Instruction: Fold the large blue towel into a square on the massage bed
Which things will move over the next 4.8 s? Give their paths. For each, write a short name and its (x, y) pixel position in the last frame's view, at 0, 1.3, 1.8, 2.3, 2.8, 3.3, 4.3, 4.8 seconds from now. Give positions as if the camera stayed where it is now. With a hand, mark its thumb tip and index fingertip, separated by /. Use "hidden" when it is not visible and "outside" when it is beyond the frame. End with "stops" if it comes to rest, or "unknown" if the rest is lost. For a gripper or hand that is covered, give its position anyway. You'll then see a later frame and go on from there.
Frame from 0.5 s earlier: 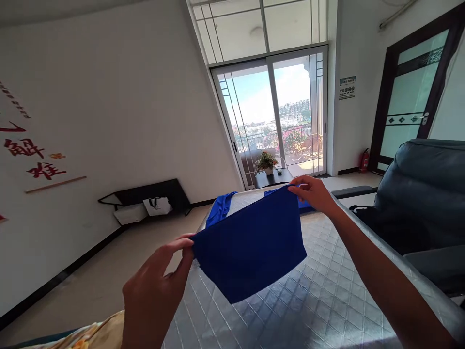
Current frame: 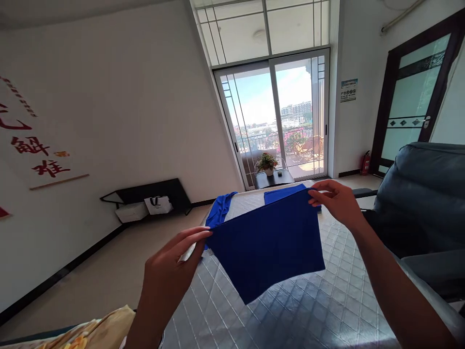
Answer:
blue square towel with white tag: (267, 242) (274, 272) (269, 263) (271, 281) (263, 223) (274, 258) (273, 265) (273, 265)
left hand: (208, 240)/(211, 235) (228, 319)/(234, 312) (219, 296)/(223, 287) (214, 230)/(216, 227) (220, 230)/(221, 229) (241, 293)/(239, 300) (290, 277)/(291, 267) (263, 302)/(253, 279)
right hand: (310, 192)/(312, 188) (337, 323)/(330, 319) (337, 290)/(328, 277) (320, 218)/(318, 215) (311, 216)/(309, 214) (326, 285)/(321, 287) (304, 282)/(307, 265) (306, 286)/(309, 267)

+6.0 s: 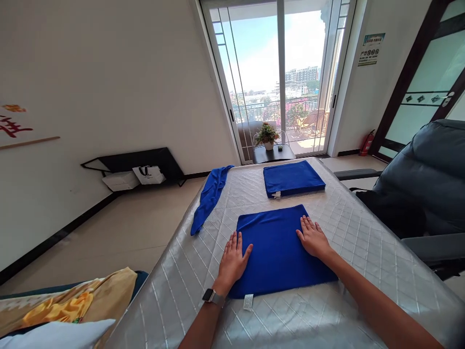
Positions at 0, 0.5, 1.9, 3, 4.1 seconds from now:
left hand: (252, 246)/(242, 232) (258, 233)/(246, 224) (287, 220)/(284, 213) (237, 219)/(238, 217) (237, 218)/(240, 216)
right hand: (298, 230)/(301, 218) (293, 216)/(295, 206) (294, 216)/(296, 206) (303, 206)/(302, 204) (303, 198)/(303, 196)

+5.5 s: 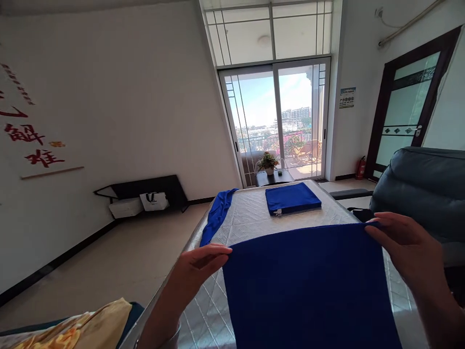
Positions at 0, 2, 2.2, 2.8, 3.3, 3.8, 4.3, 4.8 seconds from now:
blue square towel with white tag: (307, 305) (307, 325) (301, 313) (291, 264) (288, 252) stops
left hand: (227, 258)/(229, 252) (227, 286)/(226, 283) (248, 261)/(247, 259) (251, 234)/(255, 233) (259, 227)/(262, 224) (294, 228)/(288, 222) (261, 232)/(254, 227) (268, 231)/(263, 224)

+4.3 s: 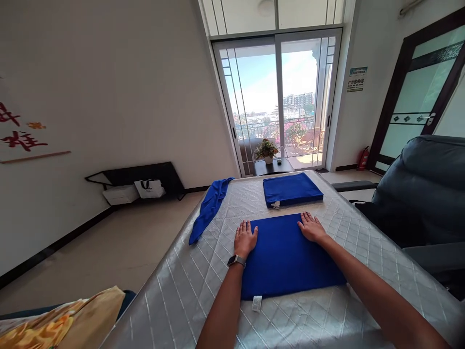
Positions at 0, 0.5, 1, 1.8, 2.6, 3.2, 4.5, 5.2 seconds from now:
left hand: (256, 228)/(248, 222) (263, 227)/(258, 219) (288, 231)/(281, 222) (261, 240)/(254, 229) (262, 276)/(249, 256) (307, 270)/(296, 247) (304, 250)/(293, 236) (257, 265)/(245, 250)
right hand: (299, 223)/(301, 214) (301, 227)/(303, 218) (301, 227)/(304, 218) (307, 241)/(309, 229) (309, 241)/(310, 228) (315, 268)/(317, 249) (305, 248)/(308, 234) (301, 232)/(303, 221)

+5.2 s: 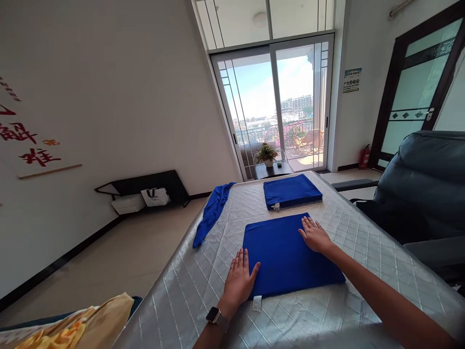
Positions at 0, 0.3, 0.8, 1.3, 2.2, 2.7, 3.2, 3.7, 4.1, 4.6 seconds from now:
left hand: (258, 265)/(246, 251) (273, 248)/(262, 239) (276, 233)/(265, 226) (254, 236)/(244, 231) (258, 227)/(248, 222) (302, 224)/(295, 218) (260, 230)/(251, 224) (260, 230)/(250, 224) (300, 232)/(294, 221) (262, 252)/(254, 239)

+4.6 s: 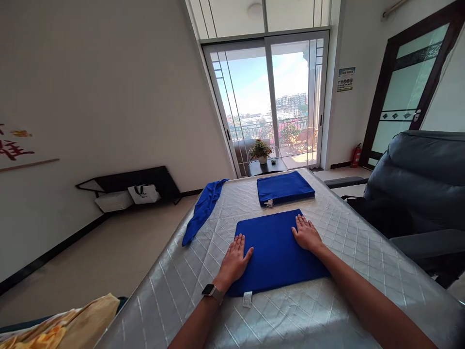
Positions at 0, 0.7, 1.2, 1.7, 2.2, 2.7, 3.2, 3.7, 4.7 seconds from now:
left hand: (253, 248)/(245, 236) (272, 252)/(266, 235) (278, 265)/(271, 246) (266, 281)/(259, 257) (300, 290)/(297, 262) (282, 323)/(281, 290) (311, 274)/(306, 251) (300, 269)/(305, 256) (255, 245)/(249, 233)
right hand: (292, 227)/(297, 217) (299, 246)/(302, 231) (300, 246)/(302, 232) (304, 262)/(307, 245) (306, 268)/(309, 249) (307, 269)/(311, 249) (298, 237)/(300, 225) (298, 235)/(301, 224) (290, 219)/(293, 211)

